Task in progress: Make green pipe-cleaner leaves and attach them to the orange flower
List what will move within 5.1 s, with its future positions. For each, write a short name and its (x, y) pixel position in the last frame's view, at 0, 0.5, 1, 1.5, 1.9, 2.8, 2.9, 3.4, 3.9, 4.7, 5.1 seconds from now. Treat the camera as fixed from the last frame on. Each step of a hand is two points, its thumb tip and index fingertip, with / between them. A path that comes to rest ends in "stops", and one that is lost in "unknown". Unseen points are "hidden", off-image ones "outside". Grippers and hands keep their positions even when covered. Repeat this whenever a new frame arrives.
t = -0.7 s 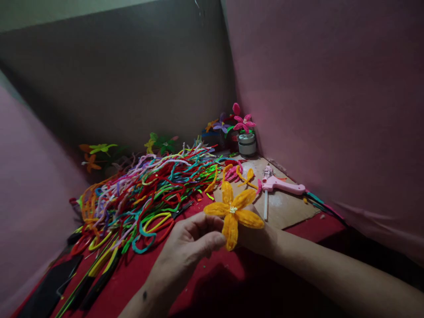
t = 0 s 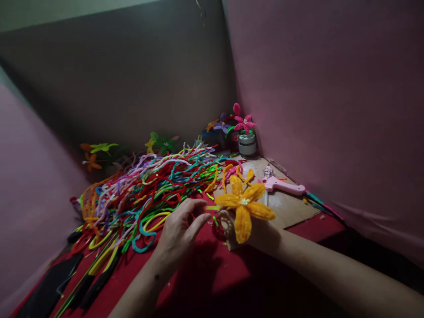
orange pipe-cleaner flower: (241, 200) (248, 187) (238, 177) (237, 180) (233, 183) (229, 188) stops
yellow tape roll: (213, 208) (211, 210) (206, 212) (210, 205) (209, 206) (198, 216) (197, 218) (193, 218) stops
left hand: (209, 216)/(210, 210) (212, 216)/(217, 210) (212, 215)/(216, 208) (206, 211)/(208, 209) (206, 212)/(207, 211) (206, 216)/(203, 204) (199, 213)/(199, 201) (136, 191)/(138, 188) (165, 198)/(169, 195) (153, 198)/(155, 199) (139, 194)/(143, 194)

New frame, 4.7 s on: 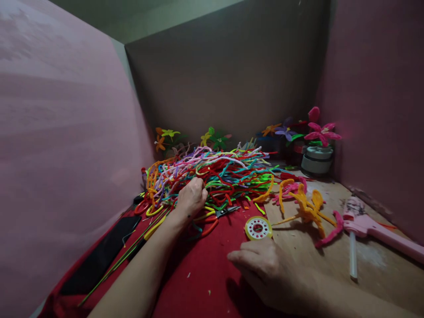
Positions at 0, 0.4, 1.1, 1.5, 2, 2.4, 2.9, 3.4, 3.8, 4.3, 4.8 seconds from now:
bunch of green pipe cleaners: hidden hidden (204, 164) (248, 197) (267, 197) (276, 206) (268, 224) (261, 222) (277, 210) (277, 228) (276, 232)
left hand: (203, 188)/(204, 189) (193, 180)/(195, 181) (196, 175)/(198, 184) (227, 199)/(225, 202) (229, 203)/(233, 198) (205, 186)/(206, 189) (214, 205)/(215, 207) (226, 203)/(228, 206) (228, 211)/(230, 219) (204, 184)/(207, 184) (206, 201)/(205, 200)
right hand: (242, 263)/(235, 271) (241, 265)/(233, 274) (242, 255)/(230, 255) (250, 212)/(242, 210) (270, 194)/(263, 201) (275, 188)/(269, 195) (265, 197)/(262, 201) (252, 209)/(249, 204) (273, 188)/(269, 196) (271, 188)/(268, 195) (268, 193)/(263, 200)

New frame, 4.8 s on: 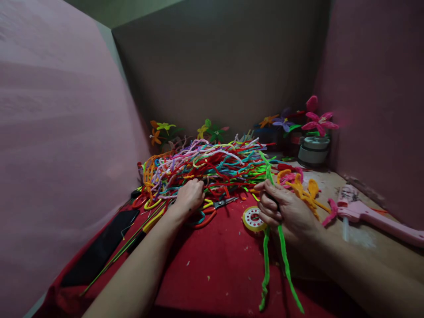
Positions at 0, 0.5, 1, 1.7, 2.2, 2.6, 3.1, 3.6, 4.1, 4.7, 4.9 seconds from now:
bunch of green pipe cleaners: (272, 219) (272, 220) (272, 220) (239, 200) (238, 203) (242, 186) (258, 206) (258, 208) (256, 210) stops
left hand: (203, 193)/(203, 192) (205, 192)/(206, 196) (196, 194)/(200, 196) (199, 193)/(195, 198) (196, 172)/(196, 180) (213, 201)/(212, 205) (195, 189)/(198, 189) (199, 197)/(203, 199) (201, 185)/(203, 183) (202, 185)/(200, 177) (206, 193)/(205, 188)
right hand: (265, 183)/(260, 189) (264, 183)/(260, 190) (261, 186)/(258, 192) (225, 178)/(219, 174) (224, 182)/(221, 179) (239, 161)/(240, 170) (247, 173)/(247, 178) (247, 176)/(244, 180) stops

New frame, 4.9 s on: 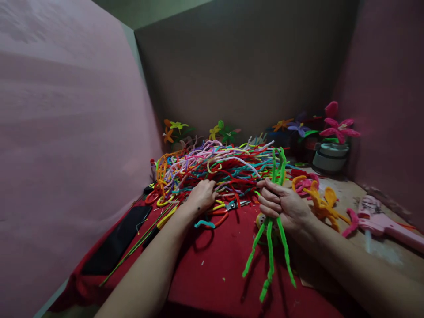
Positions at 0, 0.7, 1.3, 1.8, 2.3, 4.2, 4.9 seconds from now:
left hand: (217, 194)/(216, 189) (216, 195)/(215, 191) (214, 170)/(213, 168) (222, 189)/(220, 185) (226, 196)/(224, 194) (191, 202)/(190, 198) (190, 187)/(192, 182)
right hand: (264, 182)/(263, 185) (265, 180)/(262, 185) (268, 178)/(263, 185) (267, 181)/(261, 186) (268, 182)/(262, 186) (271, 179)/(266, 184) (275, 176)/(272, 189)

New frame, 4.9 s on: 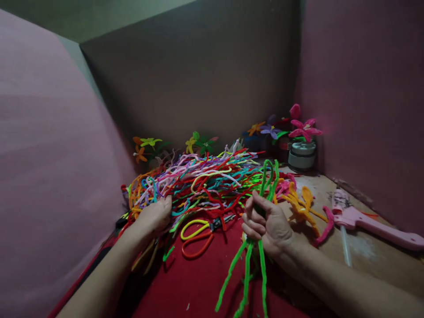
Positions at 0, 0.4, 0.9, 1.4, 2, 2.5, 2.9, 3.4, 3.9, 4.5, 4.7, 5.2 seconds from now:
bunch of green pipe cleaners: (256, 235) (253, 237) (253, 235) (253, 237) (253, 239) (239, 229) (241, 223) stops
pile of multicolored pipe cleaners: (197, 184) (197, 184) (197, 185) (196, 190) (198, 191) (198, 193) (189, 190) (199, 194) stops
left hand: (170, 212)/(173, 204) (182, 195)/(185, 188) (213, 190)/(220, 181) (211, 212)/(221, 197) (212, 226)/(222, 205) (224, 233)/(227, 225) (196, 227)/(215, 220) (168, 171)/(166, 173) (179, 193)/(180, 193) (181, 191)/(183, 191) (187, 212)/(191, 212) (186, 224)/(197, 212)
right hand: (253, 189)/(251, 206) (248, 196)/(247, 207) (247, 195)/(245, 207) (246, 197)/(243, 209) (247, 198)/(242, 211) (230, 198)/(217, 190) (233, 197)/(227, 187) (232, 199)/(226, 189) stops

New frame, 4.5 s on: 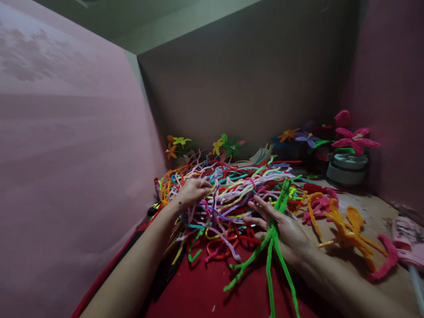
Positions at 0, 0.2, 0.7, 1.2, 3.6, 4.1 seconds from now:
left hand: (209, 190)/(211, 190) (214, 212)/(217, 212) (212, 223)/(224, 213) (213, 233)/(221, 219) (178, 176)/(179, 172) unknown

